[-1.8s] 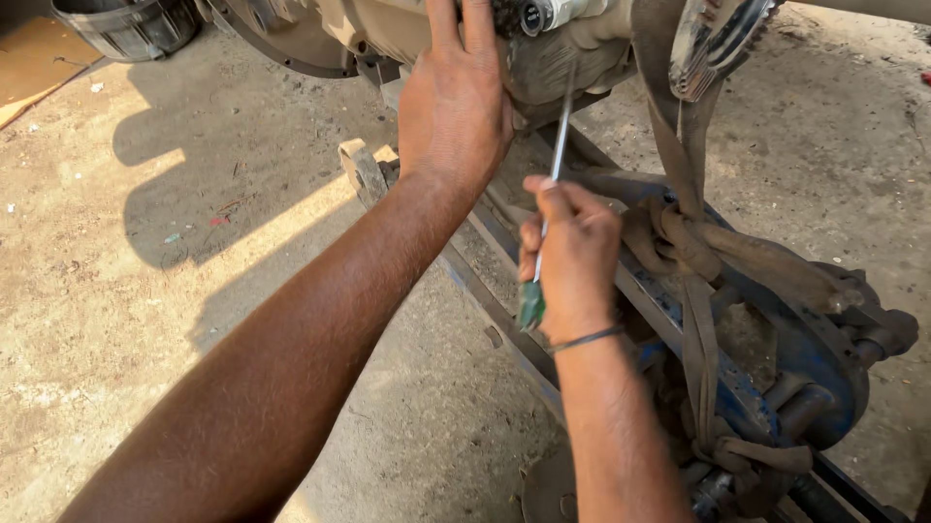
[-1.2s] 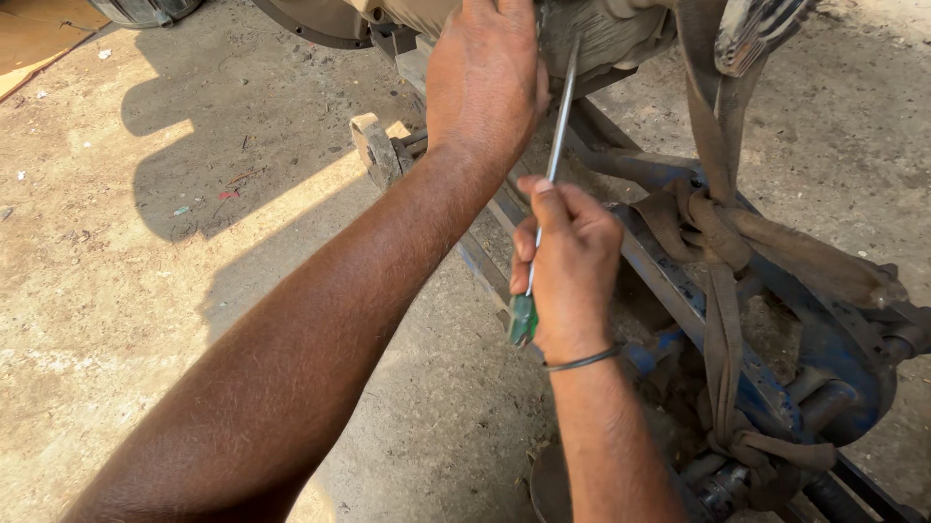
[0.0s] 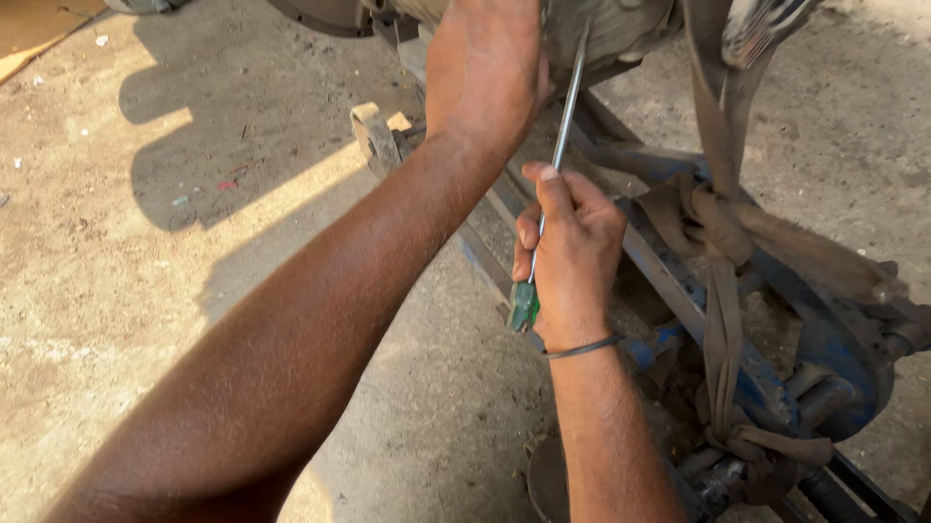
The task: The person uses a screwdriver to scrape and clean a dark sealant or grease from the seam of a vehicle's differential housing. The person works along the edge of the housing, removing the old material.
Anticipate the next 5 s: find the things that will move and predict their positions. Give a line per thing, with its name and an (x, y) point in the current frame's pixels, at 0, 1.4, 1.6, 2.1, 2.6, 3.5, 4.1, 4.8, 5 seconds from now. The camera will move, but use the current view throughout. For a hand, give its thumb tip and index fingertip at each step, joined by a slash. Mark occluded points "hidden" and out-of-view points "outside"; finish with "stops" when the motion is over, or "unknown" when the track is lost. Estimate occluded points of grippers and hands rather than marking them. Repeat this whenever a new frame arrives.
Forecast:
green-handled screwdriver: (554, 174) (569, 192) (630, 143) (597, 177) (573, 177) (567, 173) (619, 157) (600, 163) (544, 205)
right hand: (544, 180)/(520, 184) (583, 160)/(556, 163) (612, 129)/(584, 127) (599, 137)/(575, 137) (585, 147)/(562, 149) (567, 153)/(541, 158) (597, 150)/(577, 148) (573, 152)/(547, 153) (559, 175)/(531, 178)

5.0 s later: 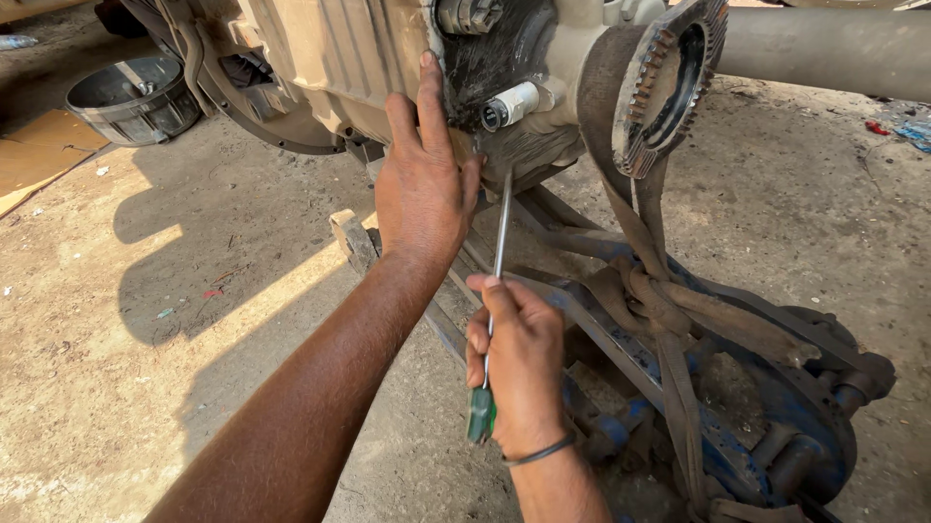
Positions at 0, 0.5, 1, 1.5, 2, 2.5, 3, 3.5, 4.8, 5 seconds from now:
green-handled screwdriver: (495, 302) (511, 288) (508, 294) (515, 293) (543, 244) (496, 297) (484, 313) (483, 270) (479, 284) (458, 255)
left hand: (467, 161)/(417, 58) (464, 160)/(418, 58) (464, 159)/(417, 56) (459, 156)/(415, 56) (467, 160)/(421, 64) (445, 149)/(419, 62) (421, 134)/(427, 59) (417, 133)/(429, 57) (412, 137)/(434, 52) (412, 137)/(437, 57)
right hand: (504, 275)/(481, 278) (501, 271)/(477, 275) (499, 281)/(481, 286) (515, 274)/(501, 279) (531, 250)/(518, 257) (490, 275)/(474, 283) (479, 318)/(472, 325) (480, 262)/(454, 274) (469, 262)/(444, 271) (460, 260)/(439, 270)

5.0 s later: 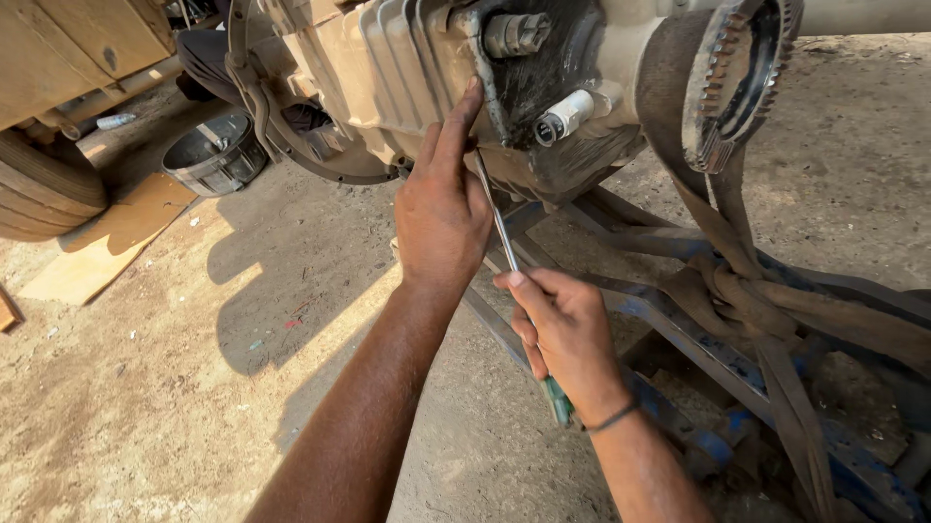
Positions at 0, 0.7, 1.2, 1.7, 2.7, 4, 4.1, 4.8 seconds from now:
green-handled screwdriver: (521, 286) (515, 290) (547, 333) (526, 293) (551, 304) (524, 280) (532, 267) (538, 303)
left hand: (460, 170)/(477, 86) (458, 168)/(475, 89) (469, 180)/(468, 87) (469, 181)/(472, 90) (479, 184)/(467, 86) (480, 160)/(465, 88) (481, 155)/(468, 87) (479, 134)/(474, 88)
right hand: (524, 292)/(502, 303) (519, 291)/(496, 302) (538, 294)/(510, 307) (520, 262)/(492, 282) (552, 322)/(540, 309) (531, 262)/(504, 255) (537, 251)/(507, 249) (543, 261)/(504, 278)

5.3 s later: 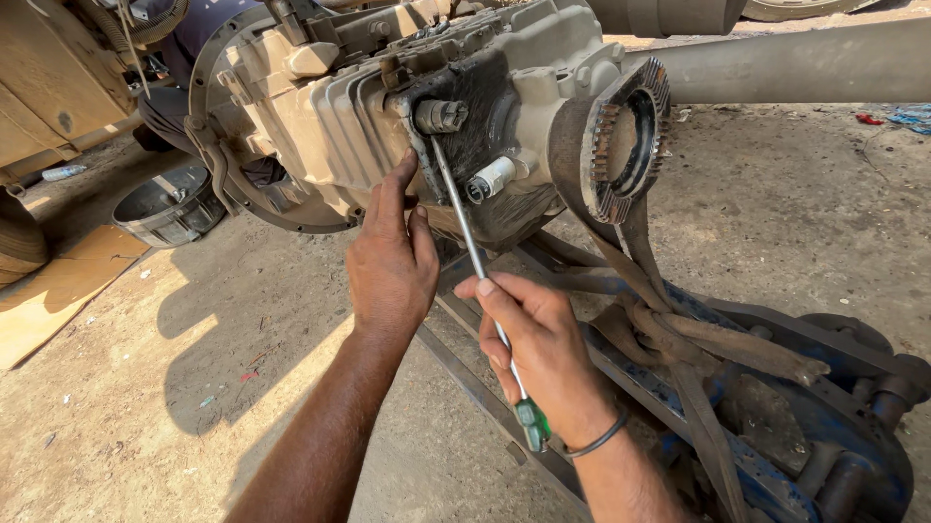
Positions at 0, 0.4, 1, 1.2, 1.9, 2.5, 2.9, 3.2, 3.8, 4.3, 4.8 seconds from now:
green-handled screwdriver: (486, 291) (490, 312) (494, 290) (492, 323) (466, 327) (495, 235) (507, 224) (501, 202) (474, 317) (488, 349) (469, 359)
left hand: (418, 213)/(409, 157) (419, 219)/(409, 162) (409, 227)/(405, 159) (408, 223)/(405, 160) (424, 207)/(402, 167) (430, 217)/(401, 168) (435, 238)/(396, 172) (433, 241)/(394, 173) (419, 238)/(397, 172) (426, 245)/(393, 175) (431, 243)/(402, 171)
right hand: (487, 309)/(460, 319) (486, 307)/(460, 320) (487, 297)/(463, 308) (487, 304)/(465, 312) (467, 297)/(437, 312) (489, 220)/(461, 237) (494, 201)/(461, 223) (487, 193)/(452, 217) (480, 278)/(451, 299) (485, 337)/(454, 347) (479, 331)/(448, 345)

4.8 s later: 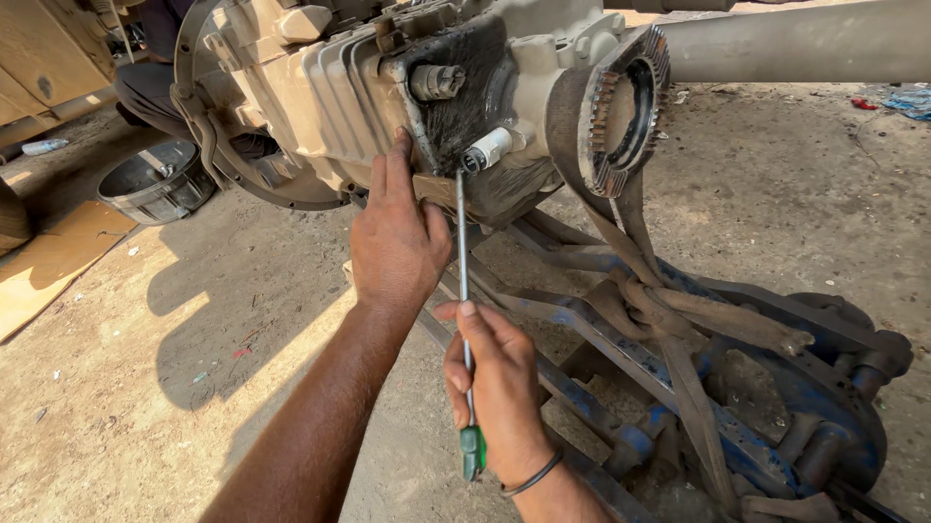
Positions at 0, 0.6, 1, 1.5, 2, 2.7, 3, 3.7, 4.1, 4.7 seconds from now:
green-handled screwdriver: (465, 323) (441, 337) (471, 333) (472, 332) (479, 331) (515, 309) (510, 310) (480, 328) (486, 309) (485, 313)
left hand: (426, 204)/(394, 126) (421, 202)/(397, 125) (436, 199)/(395, 122) (445, 201)/(398, 123) (449, 200)/(404, 120) (453, 206)/(392, 124) (465, 210)/(393, 126) (450, 185)/(400, 127) (443, 184)/(396, 127) (446, 198)/(394, 124)
right hand: (476, 294)/(444, 309) (452, 304)/(417, 323) (466, 323)/(434, 338) (484, 304)/(452, 321) (490, 307)/(461, 320) (526, 273)/(504, 290) (506, 288)/(484, 304) (479, 323)/(454, 337) (478, 309)/(463, 322) (485, 327)/(480, 320)

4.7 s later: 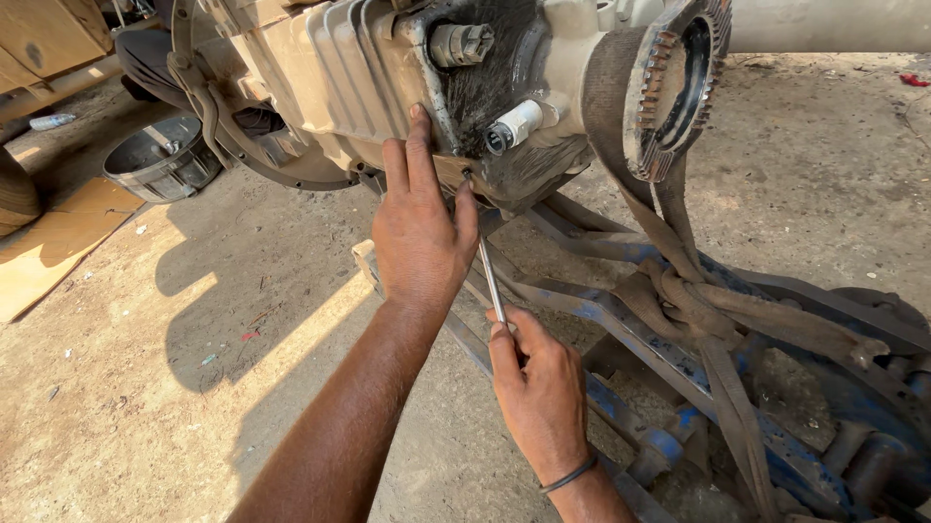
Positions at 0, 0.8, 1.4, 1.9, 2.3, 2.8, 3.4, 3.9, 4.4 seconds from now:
green-handled screwdriver: (502, 317) (477, 312) (497, 308) (485, 321) (485, 310) (484, 304) (423, 254) (487, 311) (450, 293)
left hand: (462, 192)/(408, 110) (451, 201)/(406, 108) (430, 208)/(422, 114) (464, 220)/(443, 186) (465, 209)/(452, 176) (448, 207)/(428, 182) (416, 203)/(396, 174) (407, 190)/(391, 153) (402, 187)/(392, 137)
right hand: (501, 333)/(496, 324) (480, 361)/(479, 299) (495, 332)/(492, 290) (490, 366)/(494, 322) (491, 358)/(503, 313) (486, 338)/(486, 301) (429, 285)/(426, 254) (489, 349)/(493, 309) (450, 319)/(451, 287)

